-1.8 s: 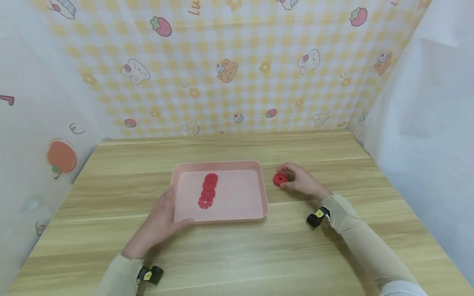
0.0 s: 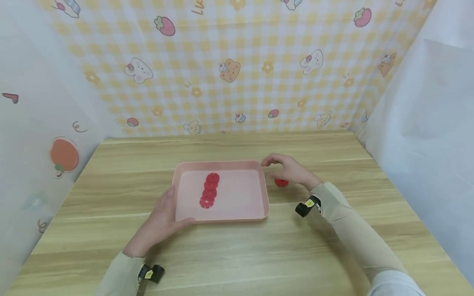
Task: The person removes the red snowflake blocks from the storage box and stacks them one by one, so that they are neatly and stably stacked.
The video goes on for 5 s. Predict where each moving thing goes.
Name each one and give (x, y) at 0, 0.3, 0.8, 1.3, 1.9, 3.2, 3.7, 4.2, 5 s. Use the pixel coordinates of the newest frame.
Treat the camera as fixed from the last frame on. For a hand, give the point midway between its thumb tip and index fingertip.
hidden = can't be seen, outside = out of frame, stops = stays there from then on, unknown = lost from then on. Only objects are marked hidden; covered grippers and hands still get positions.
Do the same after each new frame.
red snowflake block: (213, 178) (213, 178) (213, 178) (213, 178) (212, 178) (210, 179) (210, 176) (220, 169) (266, 166)
right hand: (262, 171) (249, 170) (225, 172) (211, 177) (206, 180) (202, 181) (203, 176) (216, 170) (263, 167)

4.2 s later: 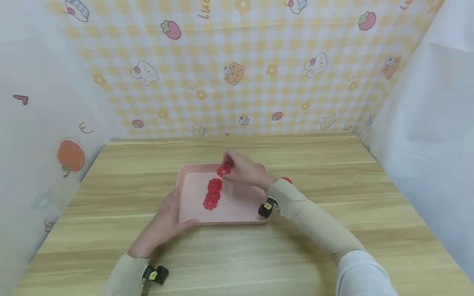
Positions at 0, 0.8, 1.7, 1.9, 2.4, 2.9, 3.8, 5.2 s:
red snowflake block: (224, 170) (269, 168) (286, 180) stops
right hand: (220, 172) (267, 169) (283, 181) (281, 180) (280, 177) (271, 170) (231, 174) (209, 187)

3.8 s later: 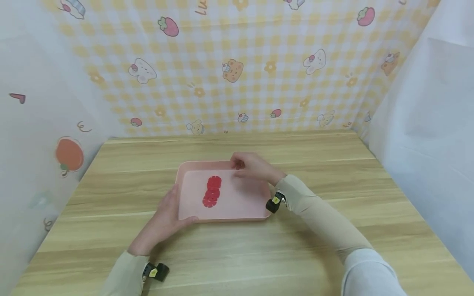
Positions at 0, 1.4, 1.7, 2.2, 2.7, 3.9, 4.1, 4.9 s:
red snowflake block: (214, 182) (212, 181) (212, 180) (218, 175) (233, 171) (282, 172) (285, 175) (285, 178)
right hand: (230, 172) (208, 185) (208, 184) (215, 178) (231, 174) (280, 175) (283, 178) (284, 179)

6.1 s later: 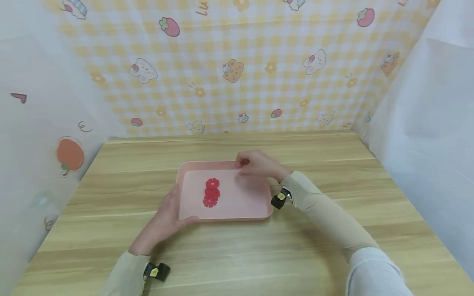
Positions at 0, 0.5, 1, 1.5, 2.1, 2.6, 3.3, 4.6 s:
red snowflake block: (213, 183) (213, 183) (211, 183) (211, 183) (214, 178) (224, 171) (252, 165) (286, 175)
right hand: (235, 171) (214, 182) (207, 188) (207, 188) (209, 183) (221, 175) (245, 166) (280, 178)

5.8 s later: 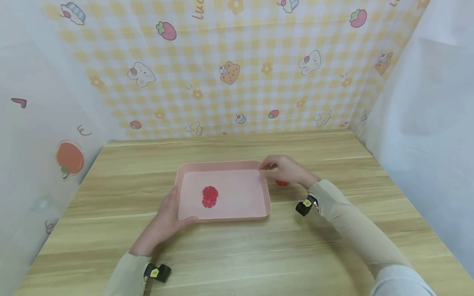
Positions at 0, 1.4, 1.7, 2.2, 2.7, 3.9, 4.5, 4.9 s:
red snowflake block: (210, 192) (210, 192) (209, 191) (208, 192) (209, 190) (245, 171) (275, 172) (283, 175)
right hand: (259, 173) (206, 190) (203, 194) (202, 196) (202, 194) (240, 174) (270, 174) (279, 178)

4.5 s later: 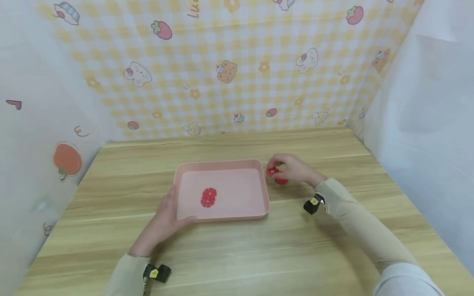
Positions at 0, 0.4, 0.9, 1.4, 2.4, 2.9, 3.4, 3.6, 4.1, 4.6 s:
red snowflake block: (273, 171) (281, 174) stops
right hand: (268, 173) (277, 177) (278, 178) (274, 171) (231, 173) (210, 188) (204, 196) (203, 196) (201, 197) (204, 191)

